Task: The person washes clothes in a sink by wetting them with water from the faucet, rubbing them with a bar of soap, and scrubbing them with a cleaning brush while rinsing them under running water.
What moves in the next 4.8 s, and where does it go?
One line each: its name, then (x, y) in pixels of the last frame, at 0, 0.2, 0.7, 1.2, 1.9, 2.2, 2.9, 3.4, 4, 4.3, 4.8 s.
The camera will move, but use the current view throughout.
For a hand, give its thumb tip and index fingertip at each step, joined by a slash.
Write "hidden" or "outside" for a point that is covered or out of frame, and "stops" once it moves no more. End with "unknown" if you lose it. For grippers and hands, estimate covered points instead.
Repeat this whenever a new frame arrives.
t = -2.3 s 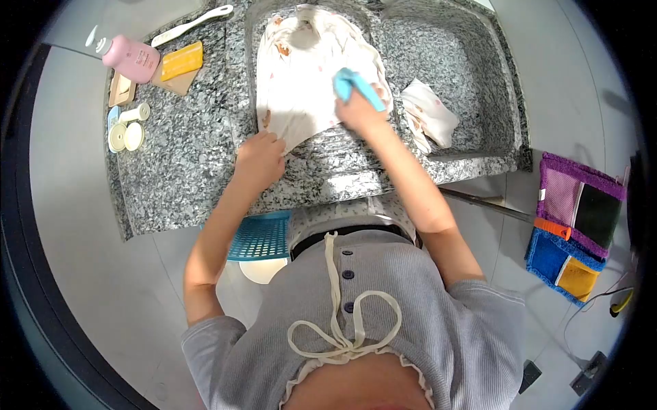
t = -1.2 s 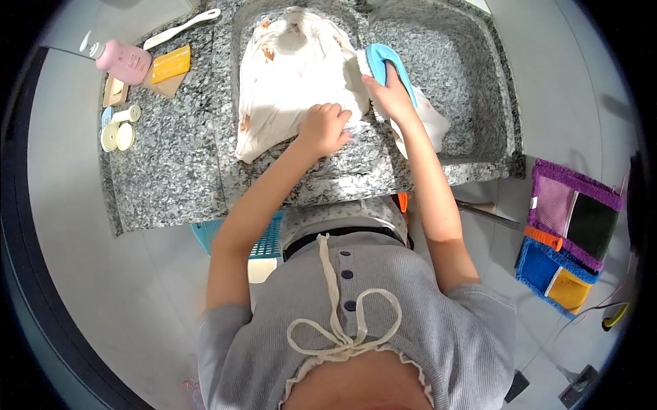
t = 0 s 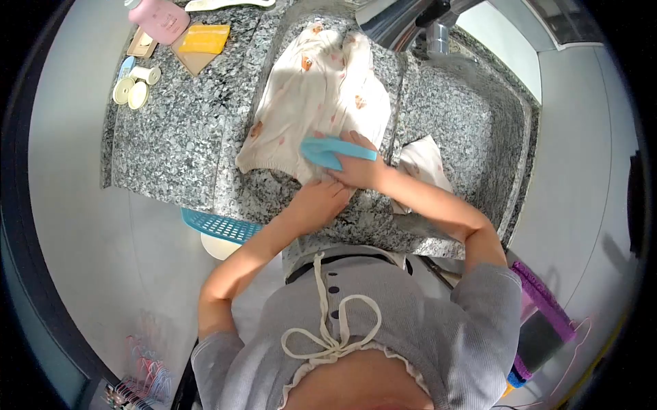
blue scrubbing brush: (334, 152) (354, 80) (321, 100) (331, 108) (305, 65) (304, 104) (308, 64) (336, 49) (337, 136) (338, 140) (327, 137)
white printed baby garment: (320, 106) (318, 111) (320, 127) (323, 130) (323, 141) (324, 139) (321, 134) (322, 130) (332, 125) (331, 126) (333, 132)
left hand: (342, 205)/(340, 200) (353, 202)/(347, 199) (335, 202)/(341, 187) (320, 195)/(327, 184) (325, 220)/(336, 202) (323, 215)/(332, 202) (323, 216)/(331, 202) (318, 192)/(322, 178) (339, 54)/(337, 45) (313, 44)/(310, 39) (298, 60)/(305, 53)
right hand: (330, 146)/(325, 122) (339, 103)/(336, 80) (312, 119)/(312, 91) (329, 132)/(327, 105) (293, 92)/(293, 69) (300, 118)/(293, 92) (302, 94)/(301, 70) (318, 71)/(333, 50) (324, 160)/(335, 132) (323, 166)/(329, 133) (317, 160)/(326, 133)

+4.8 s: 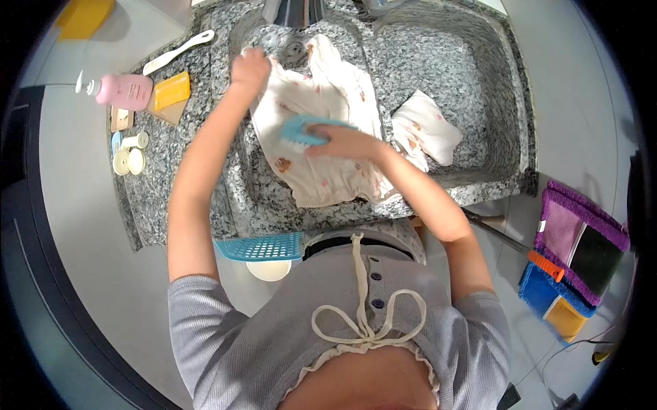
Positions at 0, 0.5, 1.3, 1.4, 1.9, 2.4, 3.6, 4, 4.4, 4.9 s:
blue scrubbing brush: (311, 129) (279, 62) (335, 115) (333, 124) (313, 140) (399, 105) (334, 100) (335, 131) (303, 110) (317, 115)
white printed baby garment: (320, 123) (317, 126) (320, 122) (320, 120) (319, 123) (326, 135) (315, 121) (314, 118) (317, 127) (306, 120)
left hand: (260, 73)/(263, 65) (290, 125)/(287, 106) (295, 94)/(289, 83) (311, 81)/(304, 74) (273, 107)/(266, 104) (321, 79)/(305, 77) (371, 177)/(366, 163) (368, 179)/(363, 175) (370, 183)/(369, 178) (339, 191)/(339, 184)
right hand: (309, 153)/(310, 126) (273, 79)/(266, 55) (328, 135)/(327, 105) (328, 145)/(327, 115) (309, 165)/(309, 135) (389, 117)/(387, 103) (330, 110)/(319, 85) (326, 124)/(311, 106) (299, 106)/(285, 89) (312, 124)/(296, 116)

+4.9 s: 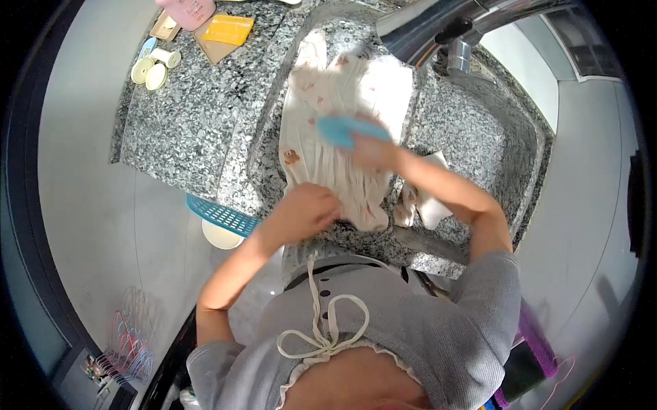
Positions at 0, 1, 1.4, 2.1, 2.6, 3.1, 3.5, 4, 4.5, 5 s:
blue scrubbing brush: (349, 131) (336, 150) (325, 168) (359, 158) (312, 169) (377, 143) (388, 136) (359, 113) (350, 87) (353, 111)
left hand: (334, 212)/(337, 206) (302, 209)/(300, 206) (308, 208)/(304, 200) (312, 199)/(315, 185) (276, 192)/(273, 186) (254, 190)/(253, 181) (329, 198)/(334, 181) (362, 216)/(361, 213) (367, 211)/(361, 209) (366, 210)/(364, 207)
right hand: (340, 136)/(329, 121) (326, 157)/(324, 131) (322, 170)/(328, 139) (340, 170)/(356, 145) (315, 174)/(319, 150) (356, 152)/(377, 130) (370, 153)/(391, 127) (349, 133)/(346, 102) (335, 106)/(331, 83) (347, 112)/(347, 91)

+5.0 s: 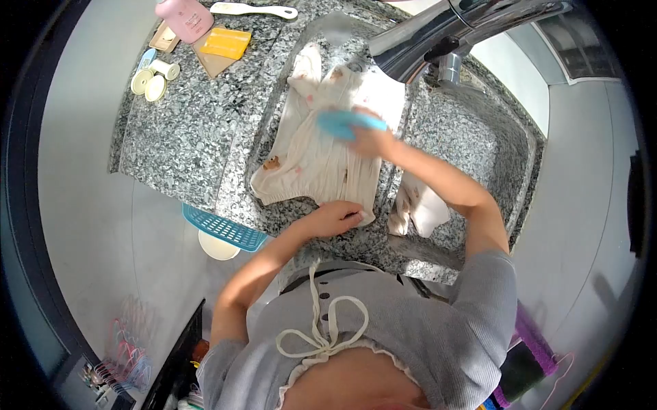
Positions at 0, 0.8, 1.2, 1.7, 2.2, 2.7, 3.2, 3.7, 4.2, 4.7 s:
blue scrubbing brush: (347, 124) (528, 100) (505, 42) (521, 50) (488, 163) (362, 101) (329, 114) (328, 94) (324, 98) (336, 102)
chrome faucet lever: (479, 34) (479, 34) (493, 29) (488, 39) stops
left hand: (361, 219)/(359, 217) (318, 175)/(321, 168) (326, 160)/(330, 155) (339, 123)/(343, 125) (352, 91)/(345, 103) (326, 118)/(326, 123) (301, 157)/(302, 153) (304, 175)/(302, 167) stops
right hand: (342, 125)/(341, 104) (505, 101)/(522, 92) (483, 30)/(507, 38) (501, 40)/(518, 49) (469, 160)/(488, 159) (340, 117)/(360, 94) (317, 133)/(321, 103) (315, 110)/(319, 82) (311, 118)/(318, 89) (310, 117)/(326, 91)

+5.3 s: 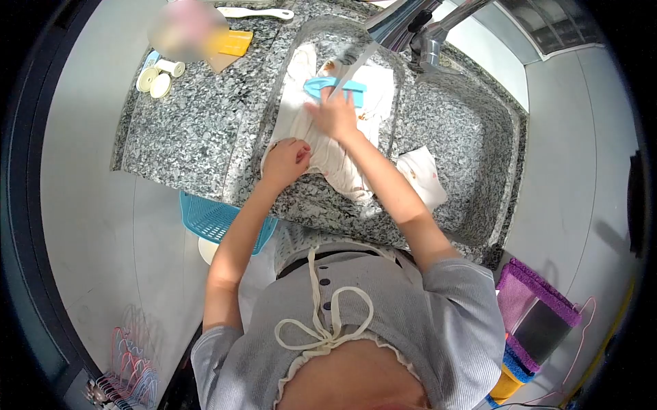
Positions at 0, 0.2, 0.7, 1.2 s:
blue scrubbing brush: (334, 90) (333, 91) (332, 83) (330, 77)
right hand: (310, 103)/(328, 83) (310, 110)/(328, 91) (303, 98)/(326, 83) (317, 85)/(338, 77)

